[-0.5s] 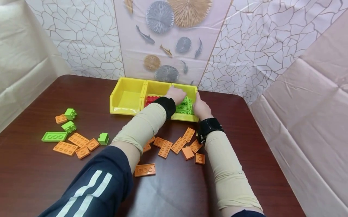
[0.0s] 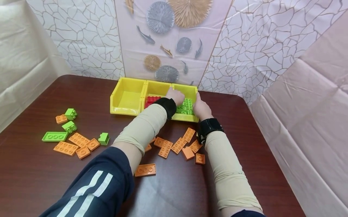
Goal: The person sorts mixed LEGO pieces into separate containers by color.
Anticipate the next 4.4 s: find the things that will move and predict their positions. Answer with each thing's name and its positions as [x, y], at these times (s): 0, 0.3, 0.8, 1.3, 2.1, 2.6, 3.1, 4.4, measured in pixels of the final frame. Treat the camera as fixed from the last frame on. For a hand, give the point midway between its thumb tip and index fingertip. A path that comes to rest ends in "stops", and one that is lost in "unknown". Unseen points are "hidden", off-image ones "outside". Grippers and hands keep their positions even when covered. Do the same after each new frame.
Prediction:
flat green LEGO plate: [55, 137] [55, 137] [55, 137] [55, 137] [53, 135] [50, 135] [91, 105] [185, 97]
left hand: [183, 102] [183, 101] [163, 98] [98, 104] [61, 132] [55, 136] [94, 110] [185, 95]

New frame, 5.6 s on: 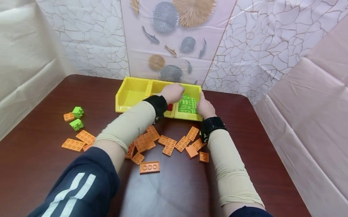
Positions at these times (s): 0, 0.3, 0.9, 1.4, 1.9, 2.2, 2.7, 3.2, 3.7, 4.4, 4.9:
small green LEGO brick: [74, 111] [74, 111] [74, 111] [81, 110] [158, 101] [165, 103] [174, 106] [181, 108] stops
small green LEGO brick: [109, 135] [109, 135] [109, 135] [109, 135] [109, 135] [109, 135] [109, 135] [109, 135] [109, 135] [109, 134] [149, 121]
left hand: [184, 94] [152, 92] [86, 104] [89, 108] [161, 103] [189, 107] [186, 107] [180, 108] [125, 109] [115, 134] [154, 123]

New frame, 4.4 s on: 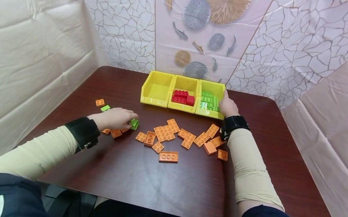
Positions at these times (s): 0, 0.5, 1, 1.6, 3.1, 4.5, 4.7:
small green LEGO brick: [134, 124] [172, 115] [216, 105] hidden hidden hidden hidden
small green LEGO brick: [105, 108] [105, 108] [105, 108] [105, 108] [105, 108] [210, 95] [213, 96]
left hand: [140, 124] [177, 117] [216, 106] [219, 106] [119, 99] [212, 94] [216, 94]

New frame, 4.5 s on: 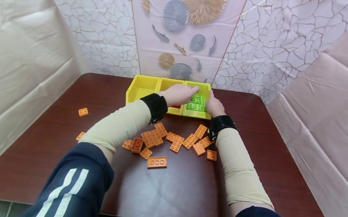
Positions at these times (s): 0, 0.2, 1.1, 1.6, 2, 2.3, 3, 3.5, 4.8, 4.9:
flat orange LEGO plate: [97, 130] [97, 130] [97, 130] [97, 130] [97, 130] [97, 130] [112, 112] [146, 98] [143, 103] [143, 103]
left hand: [195, 95] [200, 95] [192, 99] [137, 100] [96, 106] [100, 124] [117, 114] [147, 100] [160, 123] [162, 125]

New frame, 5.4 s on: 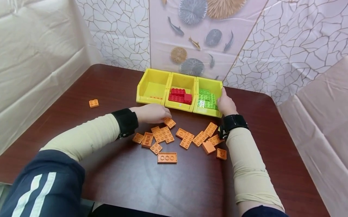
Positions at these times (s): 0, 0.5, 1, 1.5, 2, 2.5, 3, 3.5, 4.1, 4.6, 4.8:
flat orange LEGO plate: [169, 122] [152, 100] [157, 94] [158, 97] [160, 97] [157, 97] stops
flat orange LEGO plate: [158, 134] [158, 134] [158, 134] [158, 134] [158, 134] [158, 134] [158, 135] [157, 133] [152, 93] [158, 92] [159, 93]
left hand: [171, 121] [153, 102] [159, 94] [161, 96] [163, 97] [160, 109] [161, 130] [159, 129] [152, 95] [156, 90] [158, 93]

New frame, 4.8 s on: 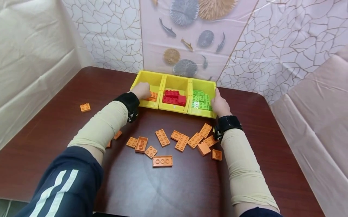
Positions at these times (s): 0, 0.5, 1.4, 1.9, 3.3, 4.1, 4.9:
flat orange LEGO plate: [163, 137] [163, 137] [163, 137] [163, 138] [151, 93] [154, 94] [154, 96]
left hand: [151, 94] [155, 96] [157, 111] [166, 137] [151, 92] [154, 94] [157, 94]

